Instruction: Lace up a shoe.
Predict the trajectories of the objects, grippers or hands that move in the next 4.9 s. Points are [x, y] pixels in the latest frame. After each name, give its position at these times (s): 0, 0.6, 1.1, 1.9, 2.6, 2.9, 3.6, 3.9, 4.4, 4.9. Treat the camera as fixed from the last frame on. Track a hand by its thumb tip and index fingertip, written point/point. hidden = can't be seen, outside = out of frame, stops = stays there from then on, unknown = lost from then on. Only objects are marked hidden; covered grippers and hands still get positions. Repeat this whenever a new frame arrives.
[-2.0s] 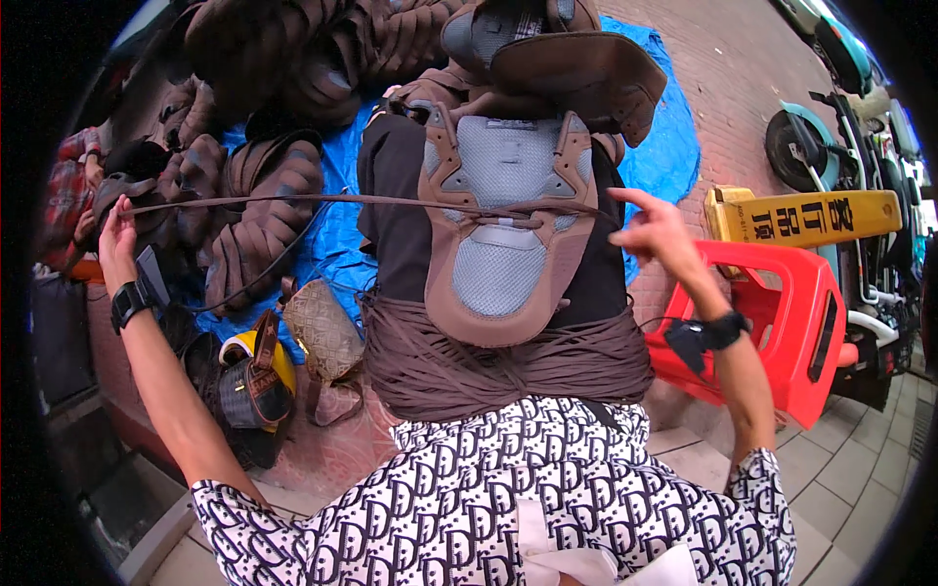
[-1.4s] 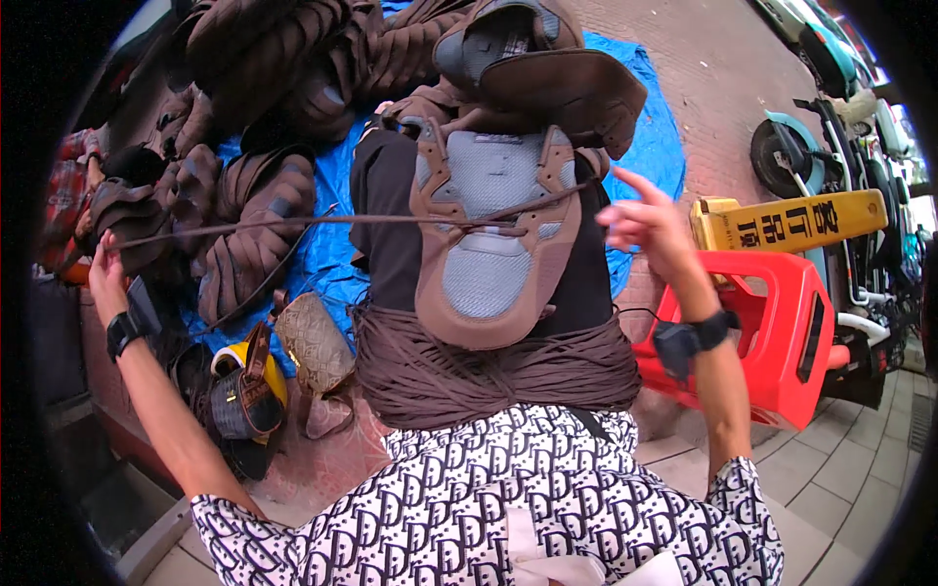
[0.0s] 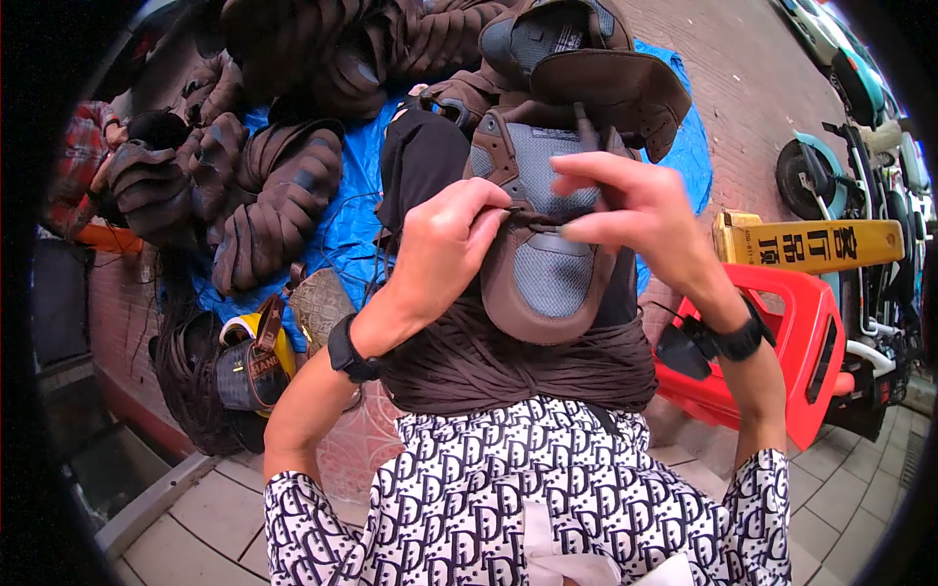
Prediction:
brown and grey shoe upper: [545, 227] [542, 235] [539, 234] [528, 234] [539, 237] [540, 233] [493, 236] [491, 235] [489, 244] [505, 245]
brown shoelace: [531, 215] [538, 225] [542, 225] [545, 224] [574, 234] [570, 230] [520, 235] [532, 232] [533, 241] [550, 246]
left hand: [495, 213]/[499, 200] [501, 237]/[517, 219] [509, 224]/[523, 188] [508, 218]/[493, 229] [540, 233]/[544, 223] [556, 210]/[555, 200] [480, 220]/[487, 206] [494, 218]/[510, 213] [526, 213]/[526, 210] [548, 222]/[550, 229]
right hand: [584, 231]/[562, 172] [551, 238]/[530, 186] [551, 255]/[532, 201] [597, 228]/[596, 208] [599, 241]/[596, 230] [596, 237]/[594, 220] [570, 231]/[571, 223] [559, 230]/[568, 227] [556, 242]/[569, 237] [575, 250]/[583, 254]

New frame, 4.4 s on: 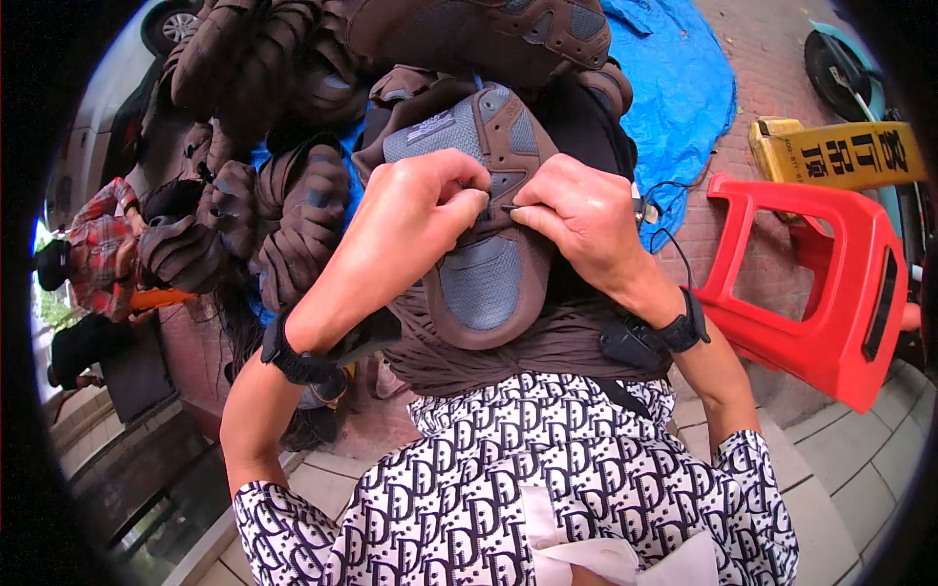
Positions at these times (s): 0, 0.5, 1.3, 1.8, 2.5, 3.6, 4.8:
brown and grey shoe upper: [472, 223] [490, 222] [475, 225] [469, 223] [468, 233] [468, 191] [450, 204]
brown shoelace: [491, 220] [510, 220] [501, 216] [490, 223] [460, 238] [462, 172] [447, 193]
left hand: [473, 195]/[477, 189] [501, 197]/[508, 201] [484, 209]/[481, 197] [472, 237]/[482, 227] [432, 222]/[430, 208] [282, 228]/[294, 219] [381, 200]/[397, 166]
right hand: [519, 214]/[531, 204] [540, 217]/[550, 221] [519, 207]/[499, 160] [481, 212]/[453, 196] [463, 227]/[456, 230] [581, 139]/[576, 135] [493, 152]/[476, 149]

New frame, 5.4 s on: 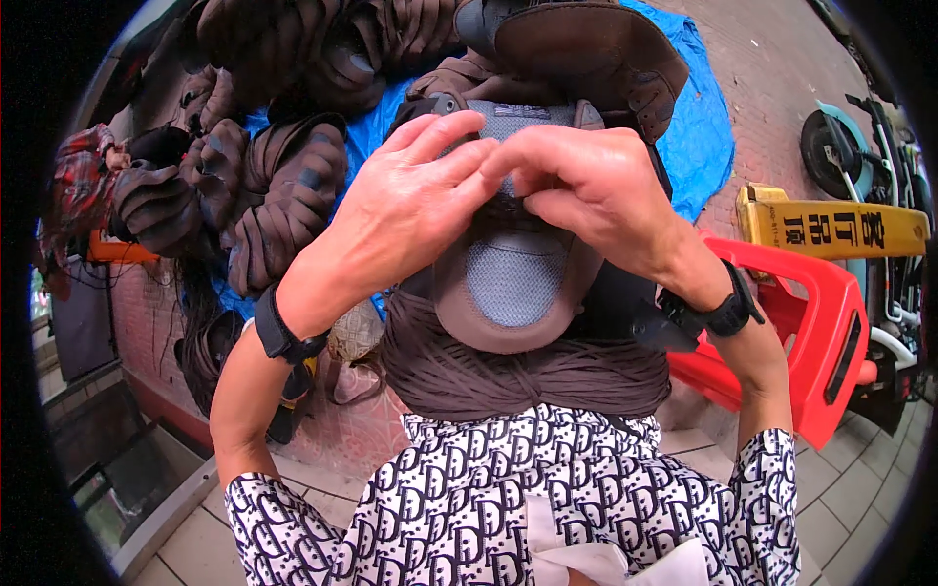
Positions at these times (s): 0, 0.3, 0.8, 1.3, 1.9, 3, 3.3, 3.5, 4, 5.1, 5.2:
brown and grey shoe upper: [513, 223] [524, 225] [532, 225] [527, 213] [524, 217] [524, 207] [519, 203] [515, 205] [519, 191] [527, 219] [527, 219]
brown shoelace: [509, 211] [524, 215] [538, 213] [531, 201] [519, 206] [520, 192] [521, 190] [516, 192] [496, 176] [530, 196] [529, 198]
left hand: [455, 195]/[489, 173] [463, 198]/[488, 184] [479, 216]/[504, 196] [480, 183]/[502, 155] [477, 202]/[493, 181] [476, 175]/[490, 165] [464, 168]/[479, 158] [455, 166]/[471, 155] [477, 173]/[489, 155] [376, 175]/[398, 155] [366, 157]/[388, 132]
right hand: [540, 186]/[507, 164] [580, 187]/[550, 172] [600, 192]/[577, 171] [596, 202]/[579, 175] [546, 198]/[549, 189] [576, 221]/[566, 201] [578, 190]/[565, 169] [558, 191]/[553, 182] [538, 185]/[548, 172] [668, 202]/[671, 192] [677, 181]/[685, 169]

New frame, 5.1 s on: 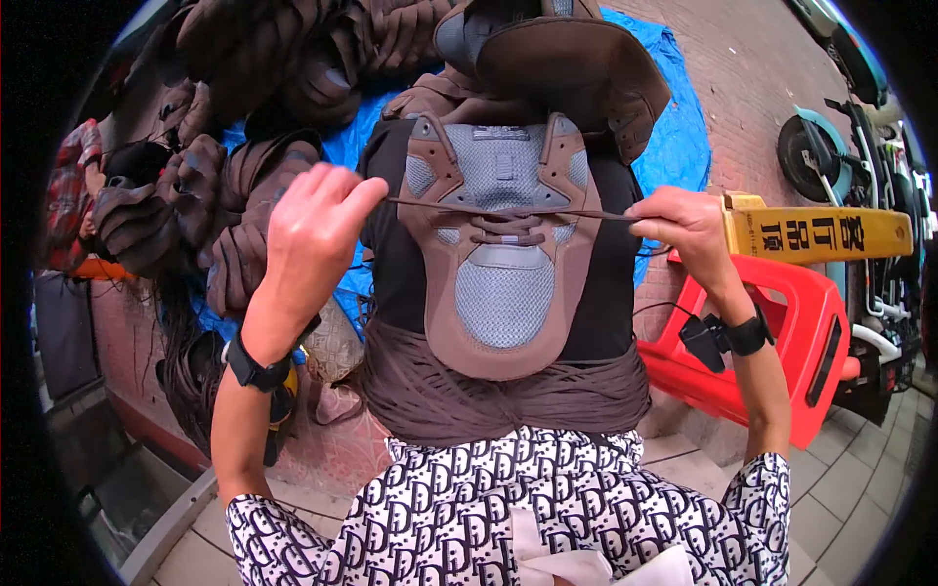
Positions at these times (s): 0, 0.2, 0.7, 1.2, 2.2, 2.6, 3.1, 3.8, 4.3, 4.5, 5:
brown and grey shoe upper: [503, 239] [503, 239] [503, 239] [503, 239] [508, 256] [504, 257] [508, 250] [535, 253] [532, 255] stops
brown shoelace: [506, 221] [504, 223] [505, 224] [506, 227] [494, 241] [503, 249] [508, 241] [539, 245] stops
left hand: [357, 202]/[377, 183] [347, 185]/[368, 160] [227, 127]/[253, 99] [135, 212]/[139, 208] [452, 231]/[459, 217] [468, 246]/[467, 235] [472, 218]/[464, 214] [530, 214]/[537, 205] [533, 216]/[541, 208] [530, 217]/[536, 210] [532, 225]/[524, 234]
right hand: [642, 220]/[645, 211] [650, 200]/[658, 188] [775, 162]/[759, 124] [827, 204]/[823, 191] [506, 236]/[501, 232] [533, 227]/[530, 229] [562, 228]/[560, 211] [580, 220]/[588, 219] [574, 222]/[582, 223] [581, 221]/[591, 221] [562, 215]/[542, 172]

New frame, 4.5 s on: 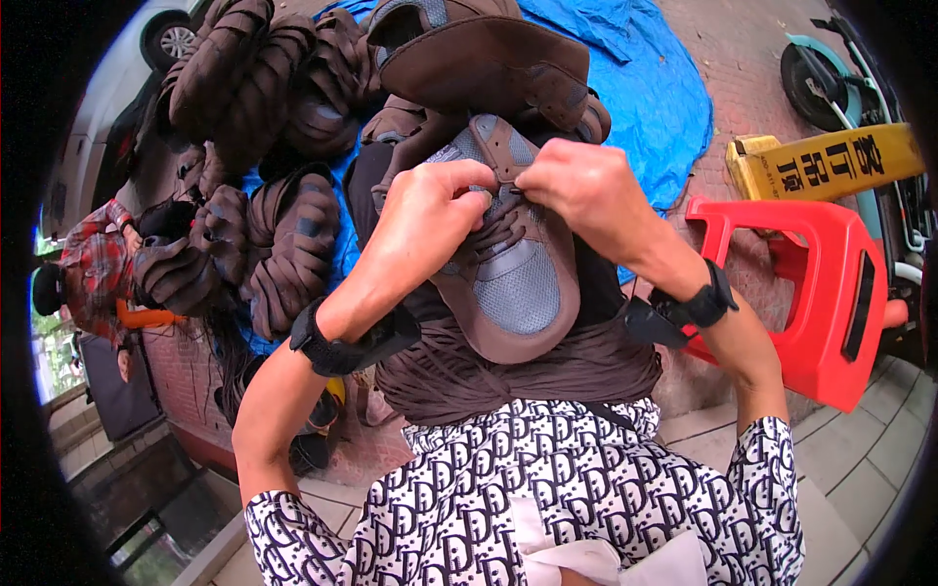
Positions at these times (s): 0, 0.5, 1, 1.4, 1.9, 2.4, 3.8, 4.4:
brown and grey shoe upper: [495, 237] [492, 240] [463, 258] [457, 268] [428, 266] [426, 249] [426, 249] [452, 256]
brown shoelace: [495, 229] [492, 232] [455, 248] [437, 281] [410, 260] [417, 232] [451, 233] [435, 241]
left hand: [478, 200]/[488, 191] [484, 207]/[480, 217] [418, 267]/[431, 262] [466, 385]/[479, 380] [366, 337]/[370, 331] [162, 279]/[169, 261] [330, 212]/[337, 194] [386, 238]/[387, 217]
right hand: [533, 191]/[543, 189] [510, 191]/[476, 153] [472, 267]/[414, 245] [452, 239]/[422, 228] [498, 137]/[495, 134] [700, 142]/[687, 130] [664, 146]/[647, 123] [489, 243]/[490, 227]

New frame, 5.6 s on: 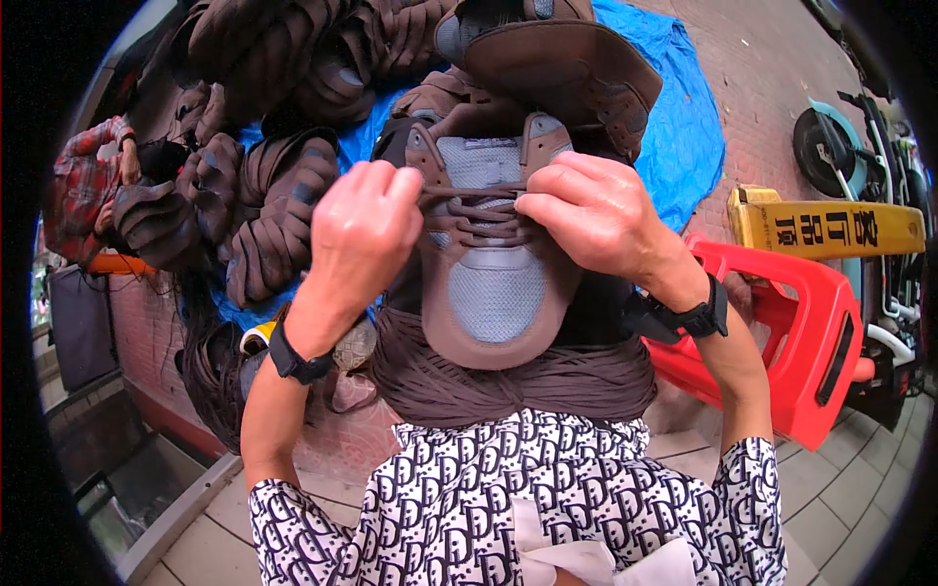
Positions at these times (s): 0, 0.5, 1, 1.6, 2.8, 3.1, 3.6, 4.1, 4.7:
brown and grey shoe upper: [494, 237] [486, 250] [486, 250] [486, 250] [486, 250] [486, 250] [518, 260] [540, 257] [511, 253]
brown shoelace: [488, 214] [494, 209] [492, 211] [480, 209] [477, 247] [486, 250] [508, 235] [518, 233] [501, 230]
left hand: [394, 200]/[405, 185] [398, 193]/[415, 170] [201, 165]/[204, 143] [157, 215]/[158, 203] [448, 240]/[451, 225] [464, 243]/[467, 220] [462, 223]/[443, 221] [497, 177]/[489, 174] [474, 193]/[473, 185]
right hand: [551, 221]/[541, 204] [626, 180]/[628, 174] [721, 177]/[730, 174] [838, 169]/[829, 140] [494, 247]/[490, 245] [493, 256]/[491, 258] [558, 190]/[549, 184] [530, 194]/[530, 184] [508, 176]/[506, 161]

